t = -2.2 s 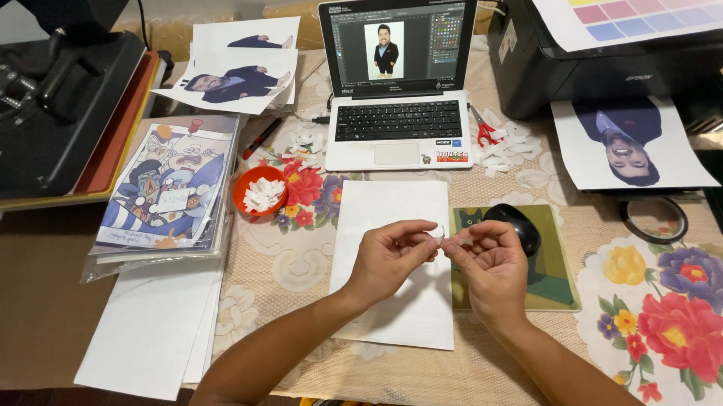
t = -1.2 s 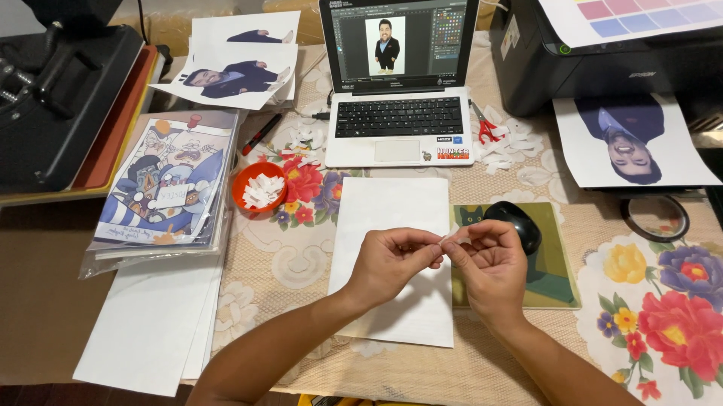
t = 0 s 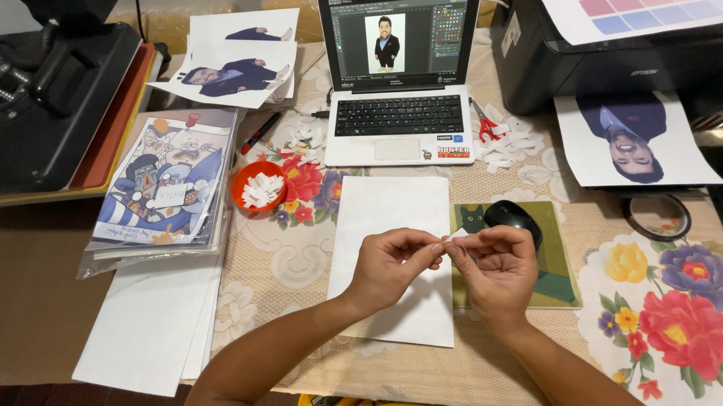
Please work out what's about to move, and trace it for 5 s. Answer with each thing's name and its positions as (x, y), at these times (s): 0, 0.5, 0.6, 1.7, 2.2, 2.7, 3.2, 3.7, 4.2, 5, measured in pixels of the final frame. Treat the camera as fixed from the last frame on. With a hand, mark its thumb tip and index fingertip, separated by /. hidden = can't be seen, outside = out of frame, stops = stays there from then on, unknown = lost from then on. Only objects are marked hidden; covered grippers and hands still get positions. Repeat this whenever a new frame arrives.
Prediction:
small adhesive tape strip: (453, 237) (453, 240) (454, 240) (455, 246) (451, 246) (457, 254) (447, 260) (449, 254) (452, 244) (451, 247)
left hand: (441, 248)/(442, 243) (442, 253)/(440, 247) (443, 253)/(441, 250) (447, 255)/(449, 254) (444, 255)/(450, 254) (444, 260)/(445, 257) (442, 255)/(446, 260) (441, 256)/(441, 256) (433, 256)/(442, 252) (444, 251)/(445, 251)
right hand: (449, 249)/(485, 233) (449, 254)/(495, 233) (450, 255)/(494, 237) (458, 251)/(498, 225) (459, 246)/(478, 227) (453, 261)/(474, 228) (473, 236)/(479, 223) (452, 244)/(450, 258) (462, 232)/(462, 254) (459, 233)/(453, 258)

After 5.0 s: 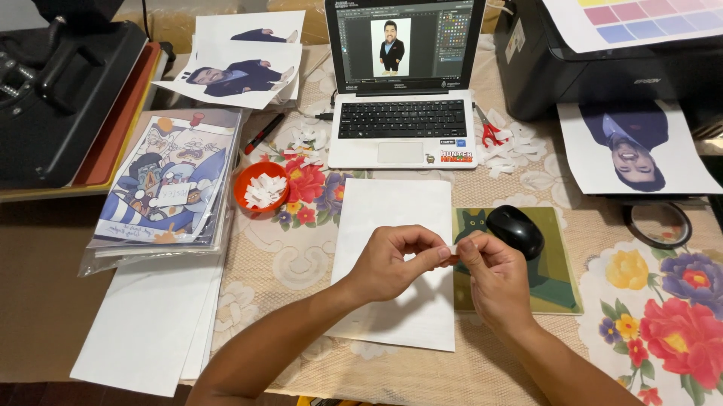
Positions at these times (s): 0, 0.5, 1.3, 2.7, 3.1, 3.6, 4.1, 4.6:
blank white paper sheet: (394, 259) (394, 259) (394, 259) (391, 258) (393, 259) (399, 240) (411, 216) (390, 192)
small adhesive tape strip: (453, 249) (454, 245) (450, 223) (457, 220) hidden hidden hidden hidden
left hand: (446, 253)/(447, 253) (440, 248)/(443, 253) (262, 172)/(262, 162) (402, 236)/(385, 178) (405, 235)/(389, 183) (398, 194)/(381, 157) (347, 194)/(331, 165) (373, 253)/(374, 235)
right hand: (461, 235)/(455, 260) (471, 233)/(462, 259) (459, 225)/(452, 224) (458, 220)/(460, 216) (449, 226)/(457, 217) (431, 246)/(451, 213) (458, 226)/(462, 207) (460, 225)/(495, 189)

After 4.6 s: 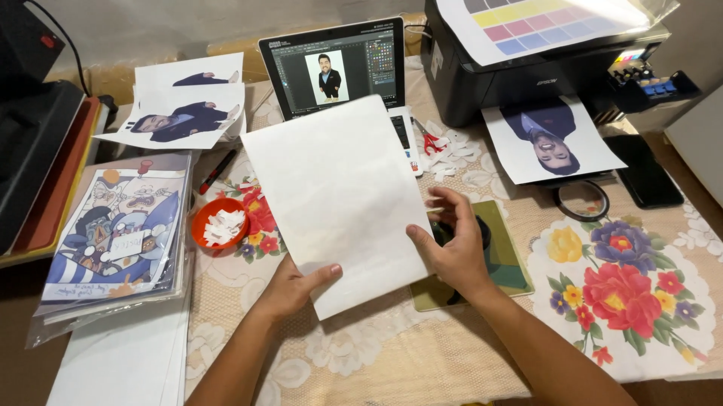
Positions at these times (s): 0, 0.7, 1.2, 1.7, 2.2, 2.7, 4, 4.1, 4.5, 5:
blank white paper sheet: (342, 208) (330, 180) (348, 169) (316, 169) (346, 189) (344, 196) (358, 286) stops
small adhesive tape strip: hidden hidden (372, 270) (376, 268) hidden hidden (400, 244) (398, 246) (387, 253) (389, 256)
left hand: (337, 268)/(337, 251) (355, 239)/(353, 231) (361, 260)/(361, 248) (342, 226)/(340, 226) (345, 225)/(340, 211) (338, 229)/(333, 209) (342, 301)/(326, 277) (363, 296)/(349, 271) (382, 260)/(375, 236) (375, 258)/(376, 254)
right hand: (411, 228)/(437, 192) (373, 280)/(364, 263) (382, 270)/(374, 270) (395, 268)/(385, 271) (396, 279)/(391, 278) (397, 281)/(394, 277) (410, 245)/(416, 243) (407, 247)/(416, 245) (396, 256)/(415, 246) (399, 258)/(417, 242)

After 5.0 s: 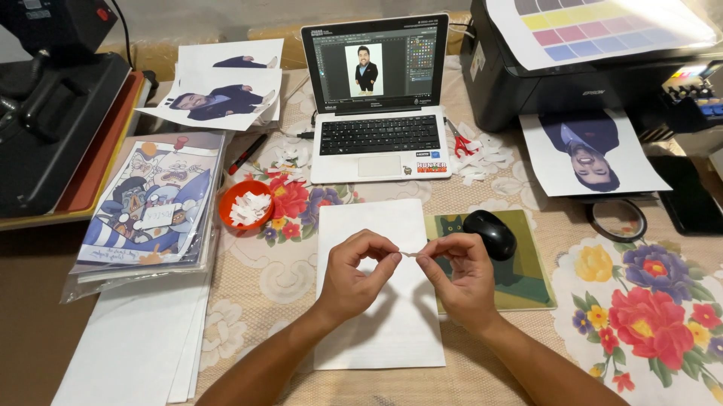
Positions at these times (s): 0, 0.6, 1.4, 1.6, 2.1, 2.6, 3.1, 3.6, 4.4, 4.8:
small adhesive tape strip: (410, 255) (413, 259) (414, 264) (411, 260) (422, 240) (421, 232) (414, 241) (419, 242) (422, 251) (419, 255)
white backing paper strip: hidden hidden hidden hidden hidden hidden hidden hidden (405, 237) (415, 250)
left hand: (396, 255)/(397, 252) (401, 260)/(399, 260) (401, 272)/(400, 274) (387, 274)/(387, 254) (299, 216)/(297, 206) (239, 191)/(249, 176) (260, 171)/(275, 166) (271, 172)/(275, 172) (386, 239)/(391, 236) (398, 250)/(404, 248)
right hand: (420, 257)/(440, 243) (419, 263)/(441, 247) (418, 268)/(442, 258) (421, 265)/(442, 256) (425, 247)/(448, 232) (428, 244)/(446, 226) (423, 252)/(438, 235) (425, 253)/(441, 233) (421, 261)/(441, 245) (416, 261)/(442, 242)

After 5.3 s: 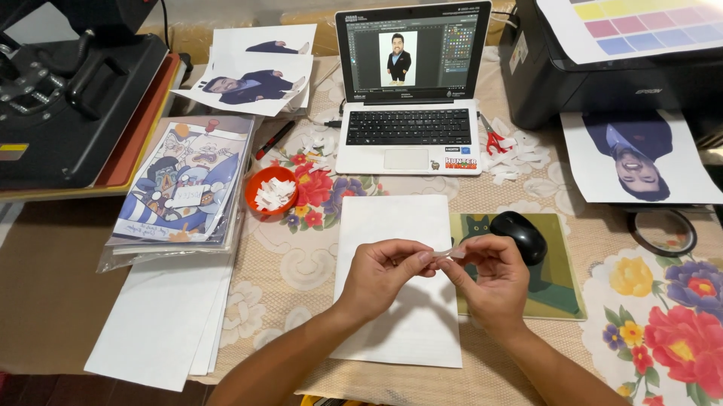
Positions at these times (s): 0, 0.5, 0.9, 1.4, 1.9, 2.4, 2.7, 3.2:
left hand: (430, 255)/(434, 251) (432, 263)/(439, 258) (431, 263)/(439, 259) (296, 150)/(304, 152) (302, 143)/(306, 130) (294, 146)/(301, 149) (306, 138)/(312, 121) (301, 136)/(310, 139)

